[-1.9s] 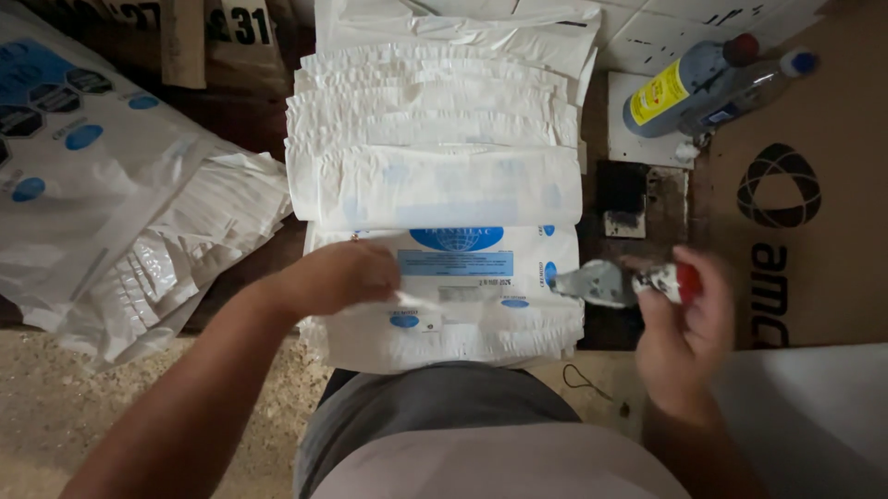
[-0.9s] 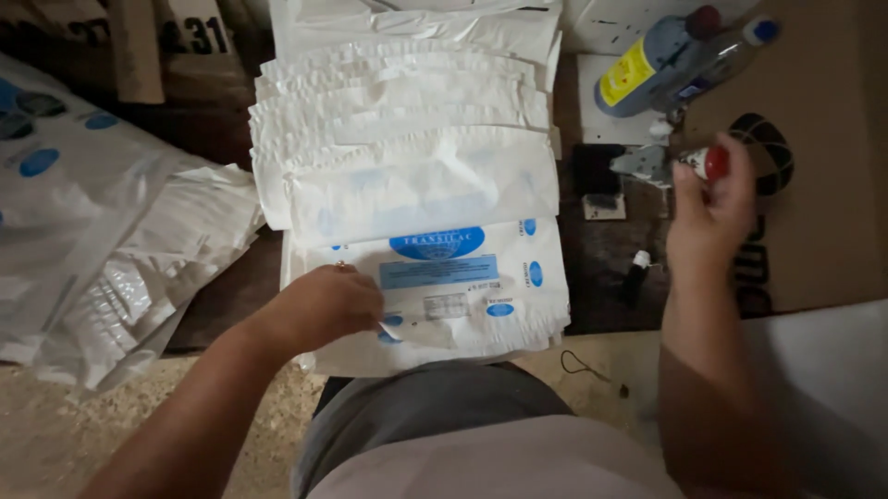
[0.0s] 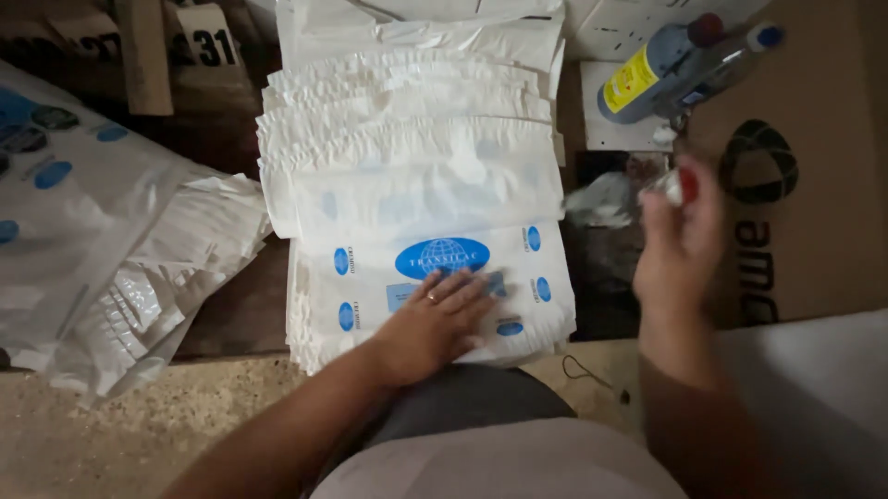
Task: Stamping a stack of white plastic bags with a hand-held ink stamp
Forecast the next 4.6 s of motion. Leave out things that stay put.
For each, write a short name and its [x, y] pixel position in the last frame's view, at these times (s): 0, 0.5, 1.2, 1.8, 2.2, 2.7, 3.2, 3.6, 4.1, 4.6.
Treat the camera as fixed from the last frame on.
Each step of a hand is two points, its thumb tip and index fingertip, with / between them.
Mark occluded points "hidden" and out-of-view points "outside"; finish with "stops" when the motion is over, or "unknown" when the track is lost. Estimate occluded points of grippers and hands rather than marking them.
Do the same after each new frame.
hand stamp with red knob: [627, 195] [512, 270] [562, 249] [646, 289] [544, 293] [500, 236] [498, 270] [537, 234] [511, 297] [584, 220]
white plastic bag with blue logo: [437, 284] [437, 284] [437, 284] [431, 277] [425, 166] [429, 186] hidden hidden hidden hidden
white plastic bag with blue logo: hidden hidden hidden hidden [430, 278] [430, 278] [428, 182] [427, 183] hidden hidden
white plastic bag with blue logo: hidden hidden hidden hidden hidden hidden [433, 286] [433, 286] [432, 188] [428, 193]
left hand: [474, 338]/[491, 304] [470, 326]/[475, 253] [438, 331]/[437, 286] [358, 310]/[371, 309] [293, 141]/[281, 116] [391, 292]/[404, 274] [371, 174]/[367, 161] [395, 319]/[401, 301] [378, 201]/[378, 197] [366, 366]/[401, 320]
right hand: [639, 189]/[680, 160] [512, 281]/[533, 240] [567, 260]/[598, 221] [676, 302]/[695, 263] [551, 305]/[574, 265] [499, 241]/[517, 203] [495, 283]/[512, 245] [544, 239]/[571, 199] [510, 311]/[529, 267] [592, 217]/[620, 184]

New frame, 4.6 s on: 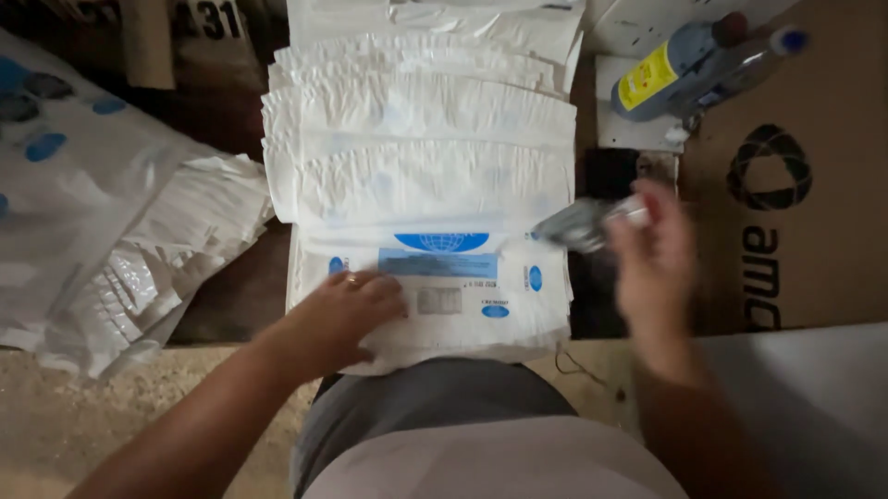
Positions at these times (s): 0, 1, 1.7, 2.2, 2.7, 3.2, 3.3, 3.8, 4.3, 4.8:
hand stamp with red knob: [594, 222] [647, 171] [498, 258] [579, 288] [501, 257] [613, 280] [602, 285] [501, 268] [612, 263] [607, 282]
white plastic bag with blue logo: [437, 284] [447, 191] [433, 184] [433, 184] hidden hidden hidden hidden hidden hidden
white plastic bag with blue logo: hidden [438, 281] [438, 281] [436, 267] [429, 202] [429, 202] [429, 202] hidden hidden hidden
white plastic bag with blue logo: hidden hidden hidden hidden [435, 290] [437, 277] [437, 248] [433, 211] stops
left hand: [367, 360]/[404, 315] [355, 175]/[343, 168] [402, 320]/[422, 294] [418, 269]/[424, 268] [428, 310]/[455, 271] [399, 279]/[403, 282] [393, 240]/[398, 243] [426, 338]/[436, 305] [421, 322]/[416, 317] [382, 321]/[386, 322]
right hand: [602, 219]/[632, 187] [651, 175]/[686, 148] [493, 268]/[512, 230] [580, 289]/[612, 248] [498, 267]/[520, 232] [632, 282]/[665, 248] [618, 293]/[643, 256] [502, 274]/[520, 236] [637, 260]/[664, 225] [628, 287]/[658, 253]

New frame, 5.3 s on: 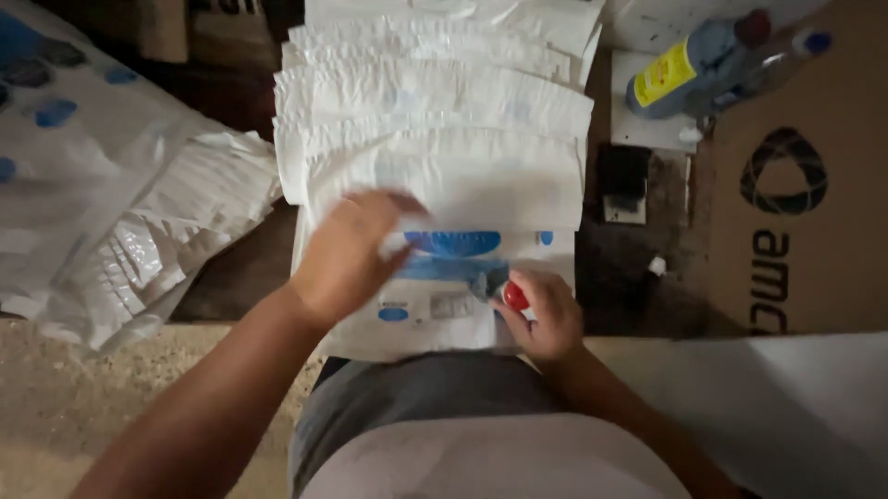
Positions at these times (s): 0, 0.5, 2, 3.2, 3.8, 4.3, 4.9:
hand stamp with red knob: [499, 288] [611, 265] [501, 226] [651, 171] [502, 242] [599, 216] [494, 249]
white plastic bag with blue logo: [444, 291] [445, 285] [443, 167] hidden hidden hidden hidden
white plastic bag with blue logo: hidden hidden [439, 264] [440, 224] [459, 192] hidden hidden
white plastic bag with blue logo: hidden hidden hidden [444, 273] [444, 273] [441, 254] [456, 205]
left hand: [418, 243]/[409, 209] [392, 309]/[396, 308] [430, 283]/[437, 237] [408, 230]/[400, 240] [431, 270]/[454, 214] [421, 264]/[427, 250] [427, 231]/[433, 223]
right hand: [491, 303]/[508, 268] [629, 270]/[659, 238] [489, 236]/[510, 206] [655, 172]/[687, 143] [493, 253]/[516, 219] [613, 214]/[649, 178] [484, 259]/[503, 226]

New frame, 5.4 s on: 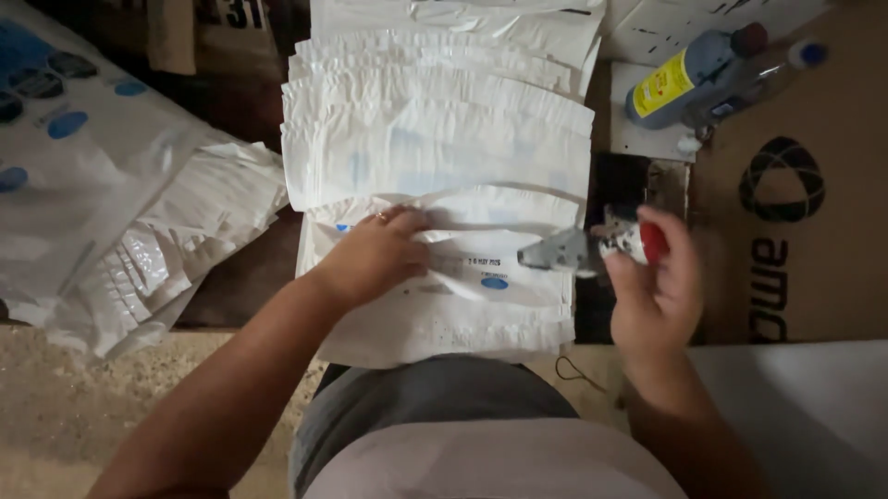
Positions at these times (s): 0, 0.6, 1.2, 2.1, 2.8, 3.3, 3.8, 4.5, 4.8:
hand stamp with red knob: [592, 247] [504, 246] [593, 271] [527, 234] [662, 179] [661, 173] [655, 237] [523, 296] [507, 287]
white plastic bag with blue logo: [441, 270] [450, 232] hidden hidden hidden hidden hidden hidden hidden
white plastic bag with blue logo: hidden [446, 298] [444, 276] [451, 212] [451, 212] [451, 212] [451, 212] hidden hidden
white plastic bag with blue logo: hidden hidden hidden [447, 281] [447, 281] [443, 279] [441, 287] [438, 235] [433, 203]
left hand: [421, 272]/[425, 264] [408, 309]/[439, 286] [428, 290]/[434, 273] [461, 313]/[474, 300] [400, 284]/[413, 269] [400, 298]/[388, 283] [341, 292]/[382, 279] [369, 218]/[361, 211] [370, 195]/[353, 175]
right hand: [602, 251]/[638, 212] [505, 250]/[524, 212] [618, 278]/[650, 240] [530, 237]/[551, 201] [667, 181]/[695, 151] [662, 177]/[692, 150] [678, 247]/[718, 211] [523, 312]/[542, 275] [499, 299]/[518, 267]

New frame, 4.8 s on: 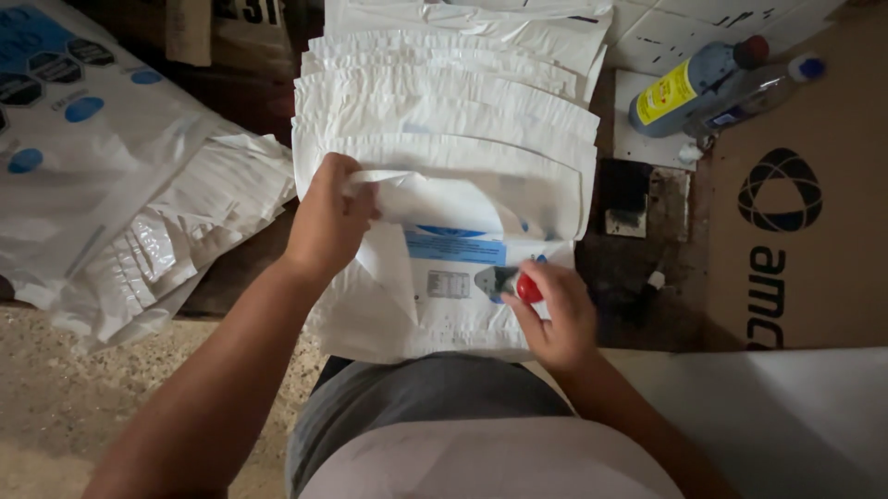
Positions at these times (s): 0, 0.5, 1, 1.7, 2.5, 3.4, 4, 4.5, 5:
hand stamp with red knob: [508, 284] [545, 241] [522, 295] [581, 243] [521, 293] [555, 281] [621, 203] [662, 186] [677, 172]
white plastic bag with blue logo: [444, 284] [444, 284] [458, 209] [442, 211] hidden hidden hidden hidden hidden
white plastic bag with blue logo: hidden hidden [446, 285] [446, 283] [458, 218] hidden hidden hidden hidden
white plastic bag with blue logo: hidden hidden hidden hidden [443, 290] [454, 220] [453, 220] hidden hidden
white plastic bag with blue logo: hidden hidden hidden hidden hidden [445, 287] [445, 287] [457, 240] [458, 212]
left hand: [376, 190]/[361, 169] [377, 299]/[408, 294] [408, 203]/[404, 203] [412, 296]/[416, 290] [409, 219]/[404, 221] [426, 231]/[423, 224] [401, 312]/[418, 297] [416, 251]/[412, 247] [425, 216]/[418, 202]
right hand: [499, 297]/[520, 265] [557, 238]/[582, 210] [524, 314]/[548, 278] [597, 247]/[624, 212] [518, 313]/[538, 277] [563, 285]/[591, 252] [633, 206]/[665, 173] [665, 191]/[698, 164] [684, 175]/[722, 152]

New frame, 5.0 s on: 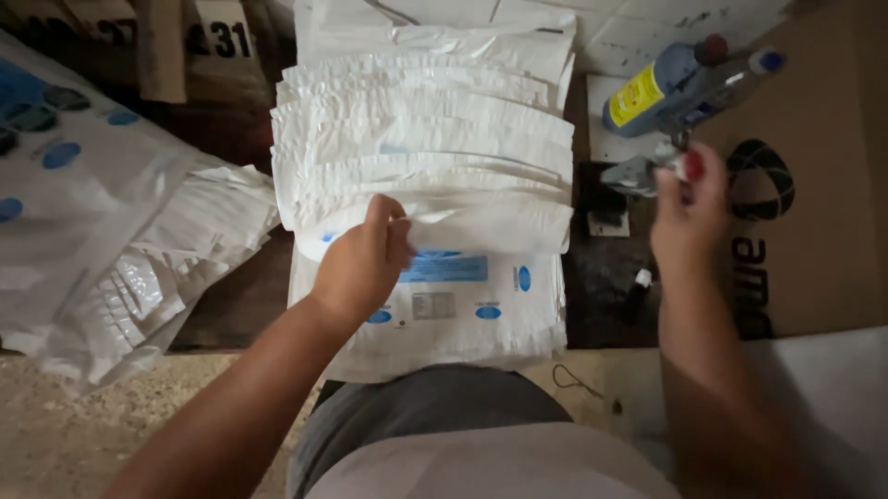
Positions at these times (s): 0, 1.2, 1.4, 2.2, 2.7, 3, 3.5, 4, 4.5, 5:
hand stamp with red knob: [652, 172] [594, 279] [609, 293] [494, 239] [590, 255] [578, 295] [488, 249] [593, 249] [490, 279] [647, 185]
white plastic bag with blue logo: [433, 302] [433, 302] [434, 294] [417, 233] [417, 233] hidden hidden hidden hidden hidden
white plastic bag with blue logo: hidden hidden hidden [438, 294] [444, 296] [440, 272] [433, 231] hidden hidden hidden
white plastic bag with blue logo: hidden hidden hidden hidden hidden hidden [440, 300] [443, 283] [444, 218] [441, 230]
left hand: [408, 232]/[400, 218] [423, 315]/[423, 311] [429, 310]/[428, 308] [465, 311]/[467, 303] [403, 300]/[420, 283] [422, 289]/[434, 274] [443, 325]/[454, 301] [425, 287]/[432, 277] [442, 240]/[438, 227] [400, 328]/[422, 295]
right hand: [659, 174]/[694, 150] [616, 287]/[642, 252] [634, 304]/[659, 269] [489, 250]/[506, 218] [605, 262]/[638, 230] [583, 304]/[611, 268] [487, 259]/[502, 225] [603, 257]/[636, 222] [478, 290]/[493, 262] [664, 189]/[693, 160]

